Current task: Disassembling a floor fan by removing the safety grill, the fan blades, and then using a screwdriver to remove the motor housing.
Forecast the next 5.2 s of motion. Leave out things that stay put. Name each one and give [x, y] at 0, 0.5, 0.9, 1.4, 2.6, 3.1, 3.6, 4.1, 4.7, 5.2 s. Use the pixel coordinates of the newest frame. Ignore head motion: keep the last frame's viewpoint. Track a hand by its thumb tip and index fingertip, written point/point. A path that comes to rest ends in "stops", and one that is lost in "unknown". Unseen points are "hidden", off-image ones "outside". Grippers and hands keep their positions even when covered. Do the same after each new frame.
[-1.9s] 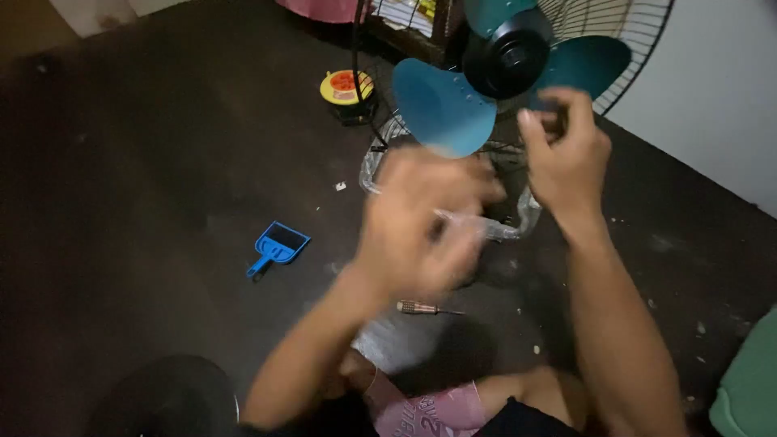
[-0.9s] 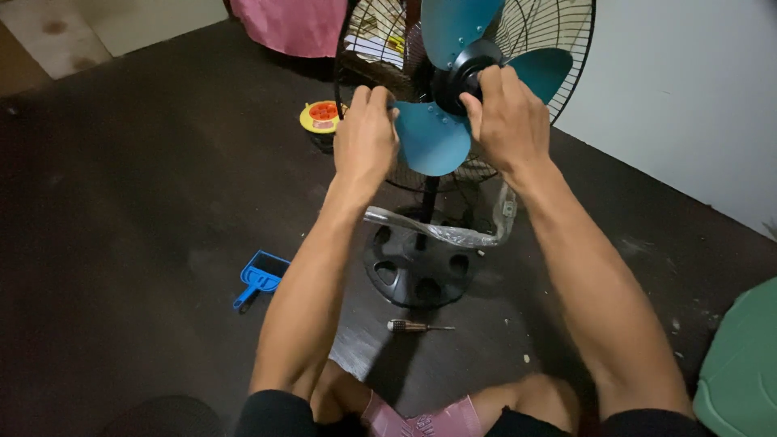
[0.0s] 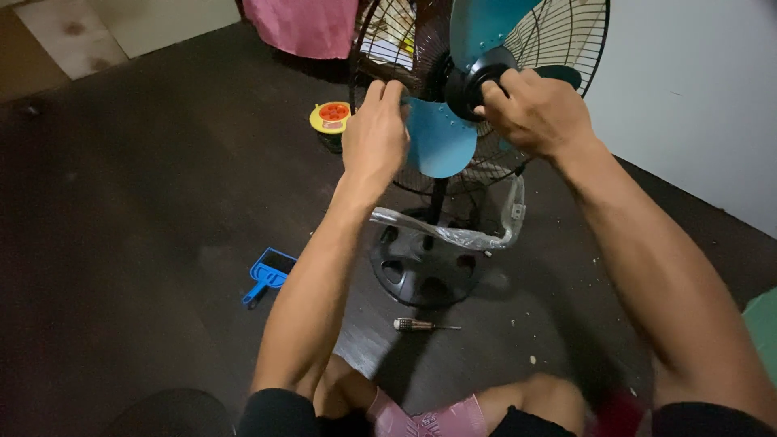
black blade retaining cap: [492, 91] [502, 89] [489, 88] [487, 88] [495, 84] [493, 88] [490, 90] [494, 92] [504, 107] [525, 153]
left hand: [403, 105]/[399, 100] [412, 113]/[407, 115] [406, 113]/[398, 115] [404, 111]/[398, 108] [408, 117]/[400, 111] [408, 120]/[397, 119] [406, 124]/[396, 121] [407, 129]/[396, 127] [413, 133]/[401, 131] [456, 184]/[450, 159]
right hand: [478, 110]/[489, 87] [496, 81]/[512, 96] [472, 100]/[511, 92] [474, 110]/[507, 85] [496, 129]/[515, 79] [493, 124]/[521, 70] [488, 120]/[506, 83] [483, 115]/[513, 83] [499, 119]/[513, 98] [523, 176]/[538, 146]

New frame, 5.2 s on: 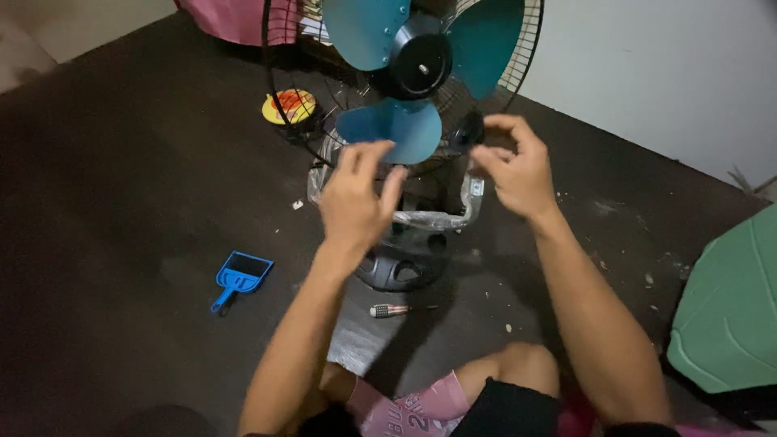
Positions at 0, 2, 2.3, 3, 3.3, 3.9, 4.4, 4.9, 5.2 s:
blue three-blade fan propeller: [415, 63] [415, 63] [415, 63] [423, 69] [422, 59] [425, 67] [341, 163] outside outside
left hand: [402, 172]/[392, 145] [466, 411]/outside unknown
right hand: [470, 155]/[482, 122] [445, 206]/[443, 196] [455, 172]/[452, 166] [440, 81]/[442, 87] [431, 76]/[440, 72] [425, 78]/[440, 78] [378, 174]/[385, 155] [148, 396]/[150, 372] [168, 435]/[173, 415]

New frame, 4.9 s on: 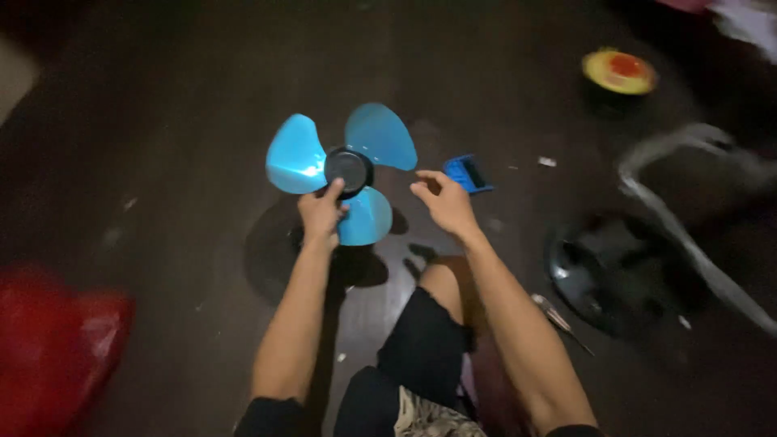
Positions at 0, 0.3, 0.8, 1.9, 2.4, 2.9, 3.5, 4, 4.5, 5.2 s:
blue three-blade fan propeller: [347, 171] [311, 212] [307, 224] [337, 234] [337, 234] hidden hidden hidden hidden hidden
left hand: [343, 178]/[339, 183] [308, 216]/[303, 229] [305, 227]/[292, 242] [528, 158]/[528, 139] outside [751, 116]/[769, 83] [773, 121]/outside [769, 122]/outside [773, 115]/outside [771, 116]/outside
right hand: [412, 189]/[420, 176] [386, 221]/[393, 213] [404, 216]/[409, 210] [634, 175]/[631, 165] outside outside outside outside outside outside

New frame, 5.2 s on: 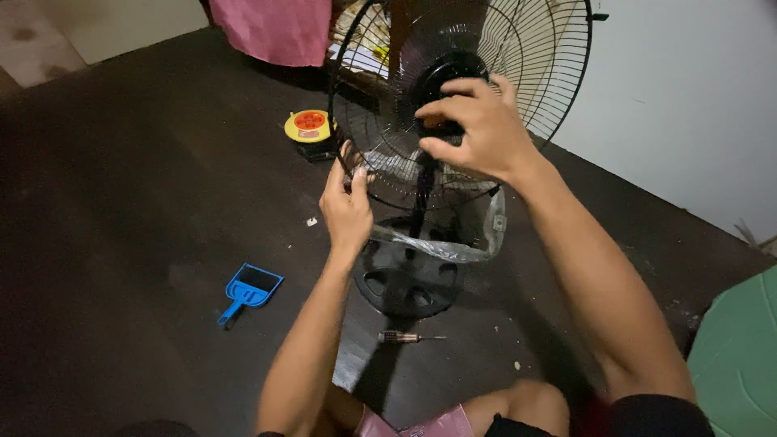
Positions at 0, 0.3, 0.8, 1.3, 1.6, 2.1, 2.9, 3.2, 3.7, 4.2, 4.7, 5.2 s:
black wire rear fan grill: [458, 87] [457, 84] [458, 85] [457, 80] [458, 81] [453, 79] [454, 78] [453, 81] [459, 78] [460, 84] [470, 104] [231, 222]
black grill lock nut: [454, 107] [450, 102] [453, 101] [453, 98] [451, 101] [454, 98] [450, 95] [450, 100] [451, 103] [466, 112] [605, 147] [348, 221]
left hand: [357, 170]/[348, 144] [359, 170]/[349, 145] [360, 170]/[349, 144] [359, 169]/[349, 143] [363, 170]/[349, 143] [363, 170]/[348, 145] [363, 173]/[349, 146] [360, 171]/[347, 147] [356, 171]/[346, 146] [360, 177]/[352, 155] [355, 192]/[350, 171] [127, 379]/[119, 352]
right hand: [425, 133]/[424, 103] [425, 127]/[441, 106] [433, 117]/[456, 87] [434, 118]/[443, 94] [434, 120]/[439, 107] [439, 109]/[447, 101] [438, 118]/[457, 78] [435, 129]/[435, 89] [427, 126]/[443, 100] [449, 121]/[458, 95] [578, 146]/[613, 118] [317, 243]/[324, 207]

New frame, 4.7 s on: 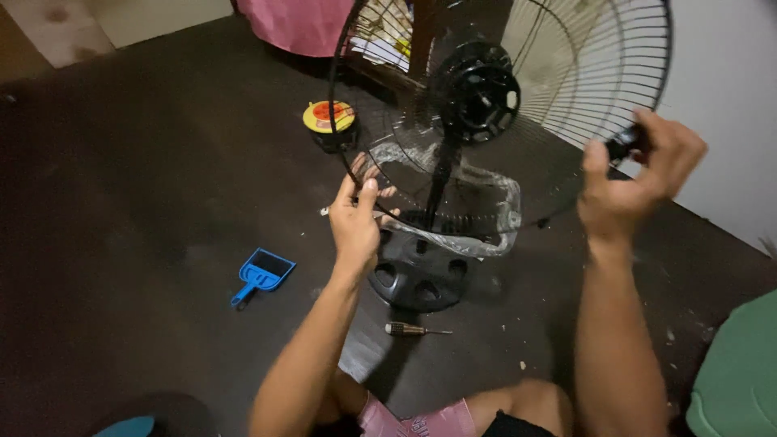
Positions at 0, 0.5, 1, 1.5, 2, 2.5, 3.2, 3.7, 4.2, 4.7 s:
black wire rear fan grill: [488, 97] [247, 205] outside [177, 333] [165, 315] [167, 307] [173, 310] stops
black grill lock nut: [624, 143] [282, 265] [129, 425] [281, 293] [308, 299] [309, 303] [281, 298] [206, 310] [193, 308] [198, 341]
black fan stand with motor: [439, 185] [439, 185] [439, 185] [439, 185] [439, 185] [439, 185] [439, 185] [439, 185] [439, 185] [456, 172]
left hand: [370, 179]/[366, 158] [146, 346]/[139, 320] outside [163, 413]/[154, 421] [165, 371]/[156, 384] [170, 353]/[163, 372] [238, 312]/[228, 317] [216, 307]/[205, 307] [205, 310]/[181, 311] [419, 230]/[407, 227]
right hand: [596, 141]/[634, 113] [332, 225]/[340, 190] [160, 408]/[156, 377] [284, 299]/[296, 278] [311, 307]/[319, 289] [318, 310]/[318, 291] [293, 308]/[293, 285] [317, 301]/[311, 283] [500, 281]/[497, 277] [518, 221]/[517, 217]

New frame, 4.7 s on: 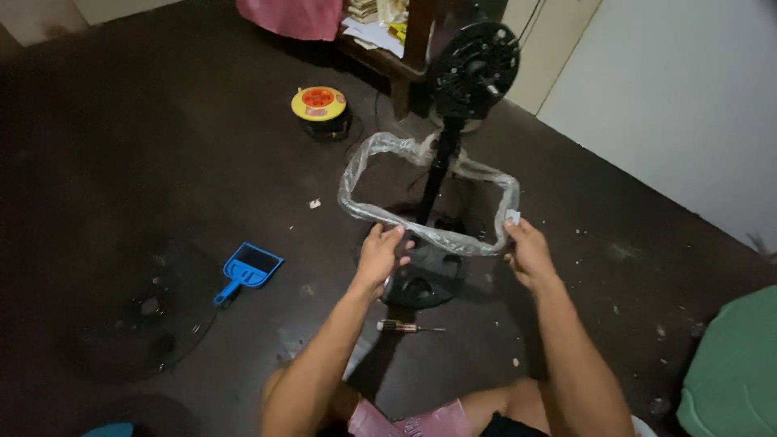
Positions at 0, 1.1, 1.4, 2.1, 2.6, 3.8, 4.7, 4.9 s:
black fan stand with motor: [438, 172] [417, 181] [416, 173] [410, 174] [418, 168] [417, 164] stops
left hand: [402, 229]/[391, 224] [379, 224]/[357, 213] [355, 206]/[341, 194] [336, 191]/[326, 180] [421, 113]/[381, 77] [387, 44]/[404, 65] [334, 51]/[329, 34] [291, 63]/[288, 53]
right hand: [505, 221]/[504, 216] [471, 234]/[474, 229] [443, 239]/[447, 232] [447, 250]/[449, 242] [526, 92]/[546, 63] [520, 86]/[520, 58] [515, 74]/[520, 45] [515, 74]/[520, 45]

